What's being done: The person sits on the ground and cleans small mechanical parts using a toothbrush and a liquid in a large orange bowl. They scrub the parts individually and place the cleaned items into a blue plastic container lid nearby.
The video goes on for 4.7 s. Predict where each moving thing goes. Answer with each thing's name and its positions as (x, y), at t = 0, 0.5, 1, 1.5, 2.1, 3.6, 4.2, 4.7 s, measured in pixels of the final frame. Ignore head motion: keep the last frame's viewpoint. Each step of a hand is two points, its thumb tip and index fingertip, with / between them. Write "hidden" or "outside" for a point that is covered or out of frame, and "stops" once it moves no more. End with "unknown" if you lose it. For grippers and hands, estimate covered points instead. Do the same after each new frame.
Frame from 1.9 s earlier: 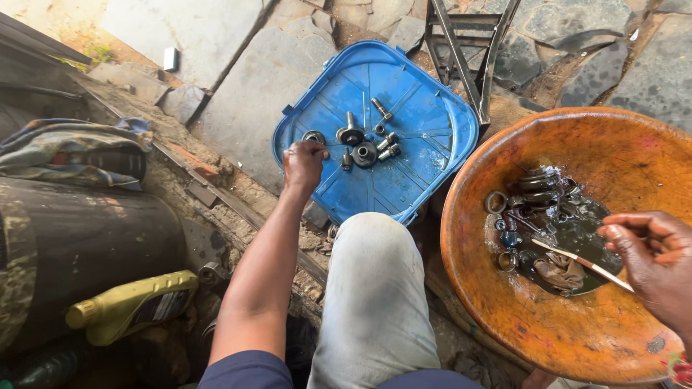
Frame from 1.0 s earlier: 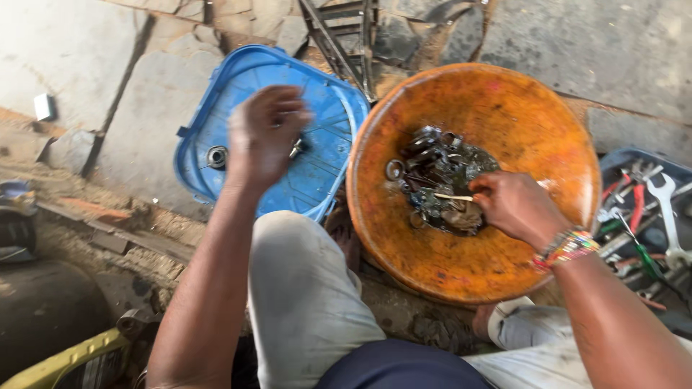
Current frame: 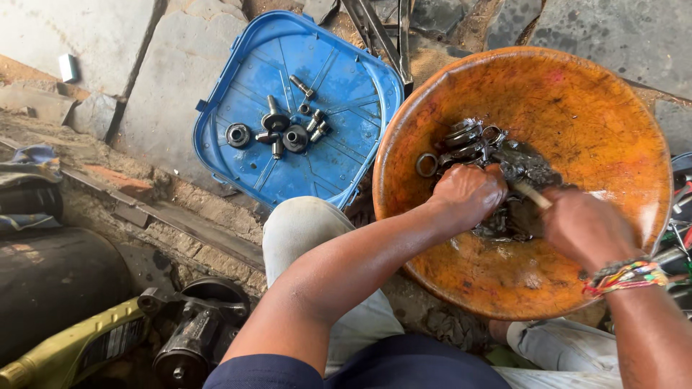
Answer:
white toothbrush: (537, 198) (558, 201) (561, 172) (579, 171) (601, 175) (547, 177) (530, 165) (540, 169)
long threaded metal bolt: hidden hidden (519, 152) (541, 155) (561, 152) hidden hidden hidden
left hand: (488, 192)/(482, 182) (488, 186)/(492, 180) (521, 152)/(529, 138) (536, 161)/(539, 145) (531, 146)/(533, 141) (494, 188)/(508, 178) (483, 210)/(489, 199) (485, 174)/(520, 157)
right hand: (550, 209)/(545, 207) (566, 209)/(564, 209) (552, 181)/(542, 168) (547, 181)/(556, 170) (563, 176)/(567, 165) (540, 185)/(543, 184) (521, 177)/(537, 159) (525, 186)/(521, 179)

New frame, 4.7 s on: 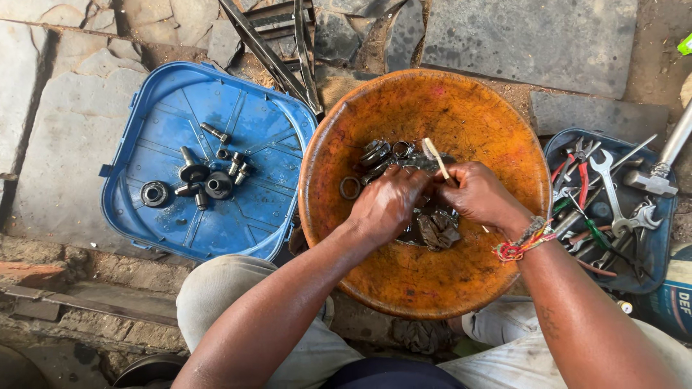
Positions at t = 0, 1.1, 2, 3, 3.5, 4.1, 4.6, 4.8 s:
white toothbrush: (444, 173) (451, 178) (464, 176) (449, 172) (450, 168) (436, 170) (440, 174) (455, 169)
left hand: (398, 188)/(424, 167) (417, 181)/(424, 165) (417, 185)/(422, 170) (416, 180)/(426, 161) (414, 181)/(429, 165) (413, 181)/(423, 164) (411, 176)/(422, 159) (412, 171)/(423, 157)
right hand: (436, 190)/(432, 184) (458, 182)/(455, 182) (471, 179)/(485, 187) (454, 172)/(447, 165) (451, 168)/(447, 162) (442, 176)/(433, 167) (448, 179)/(443, 173) (454, 170)/(449, 163)

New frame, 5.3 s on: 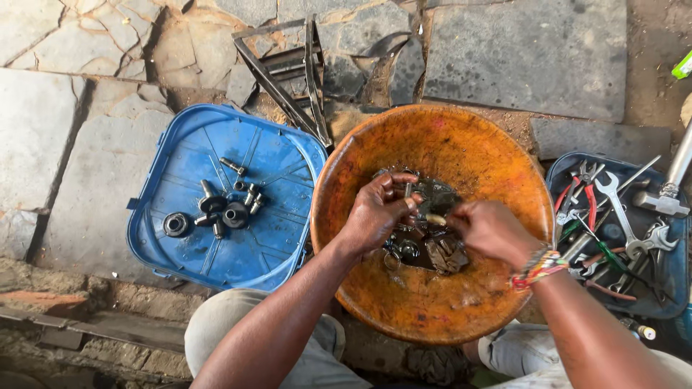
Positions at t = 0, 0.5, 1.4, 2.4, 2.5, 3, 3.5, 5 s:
white toothbrush: (448, 223) (440, 200) (442, 192) (444, 204) (433, 202) (456, 195) (449, 215) (457, 217)
left hand: (411, 202)/(415, 180) (421, 207)/(427, 191) (416, 204)/(424, 193) (413, 208)/(417, 197) (413, 208)/(421, 199) (412, 204)/(425, 189) (410, 201)/(419, 187) (406, 196)/(415, 181)
right hand: (450, 224)/(450, 221) (447, 204)/(441, 196) (450, 197)/(446, 190) (443, 207)/(438, 207) (440, 205)/(430, 199) (456, 195)/(449, 191) (454, 216)/(451, 216) (472, 212)/(457, 211)

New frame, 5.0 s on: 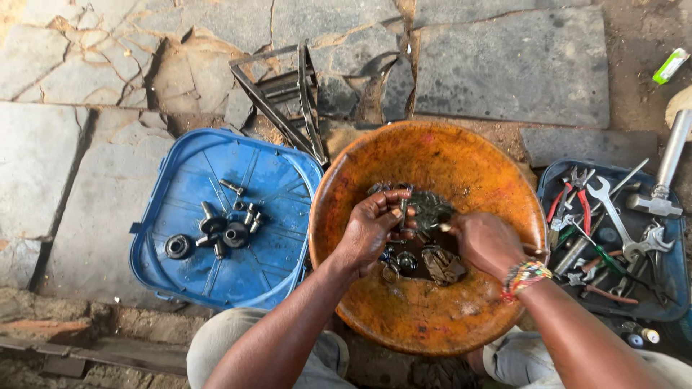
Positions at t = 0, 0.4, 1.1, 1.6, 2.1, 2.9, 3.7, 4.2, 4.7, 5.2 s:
white toothbrush: (452, 229) (446, 212) (460, 213) (439, 218) (431, 220) (455, 209) (436, 211) (436, 206) (447, 225) (447, 210)
left hand: (400, 211)/(408, 196) (405, 217)/(414, 204) (401, 214)/(409, 199) (410, 225)/(412, 203) (409, 223)/(412, 201) (407, 221)/(415, 201) (405, 221)/(410, 199) (406, 221)/(415, 201) (398, 217)/(410, 201) (400, 222)/(411, 205)
right hand: (466, 224)/(452, 223) (446, 211)/(441, 213) (466, 214)/(464, 206) (436, 218)/(432, 219) (433, 222)/(430, 216) (456, 207)/(448, 200) (438, 216)/(438, 210) (439, 208)/(437, 202) (454, 221)/(457, 225) (447, 212)/(441, 209)

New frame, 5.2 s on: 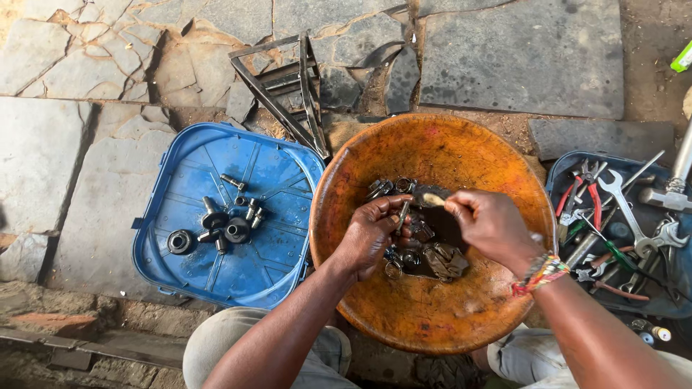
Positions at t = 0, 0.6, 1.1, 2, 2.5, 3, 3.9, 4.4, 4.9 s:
white toothbrush: (449, 204) (450, 214) (440, 205) (440, 223) (431, 203) (453, 215) (449, 207) (449, 224) (449, 197)
right hand: (448, 206)/(443, 204) (444, 213)/(445, 213) (439, 210)/(437, 204) (443, 224)/(443, 227) (434, 207)/(434, 203) (455, 216)/(457, 216) (444, 207)/(449, 206) (450, 223)/(454, 222) (449, 204)/(447, 202)

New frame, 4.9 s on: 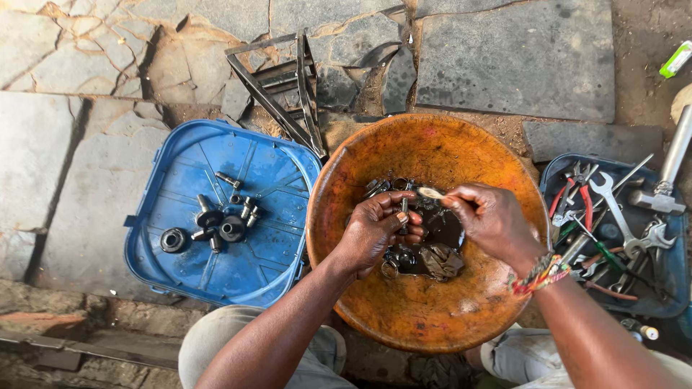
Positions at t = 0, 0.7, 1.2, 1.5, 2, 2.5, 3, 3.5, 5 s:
white toothbrush: (448, 198) (457, 219) (433, 211) (452, 206) (444, 223) (447, 208) (419, 200) (411, 207) (439, 215)
long threaded metal bolt: (404, 210) (389, 197) (396, 211) (391, 202) (389, 201) (371, 187) (370, 192) (372, 200) (410, 223)
left hand: (405, 212)/(415, 196) (393, 204)/(395, 184) (406, 230)/(405, 200) (397, 209)/(399, 191) (394, 207)/(390, 193) (374, 191)/(370, 183) (373, 196)/(368, 187) (374, 202)/(369, 195) (412, 227)/(412, 222)
right hand: (448, 204)/(445, 203) (459, 218)/(464, 222) (442, 216)/(436, 219) (450, 210)/(454, 208) (440, 226)/(450, 223) (449, 217)/(447, 208) (412, 218)/(412, 196) (403, 214)/(408, 213) (413, 235)/(417, 223)

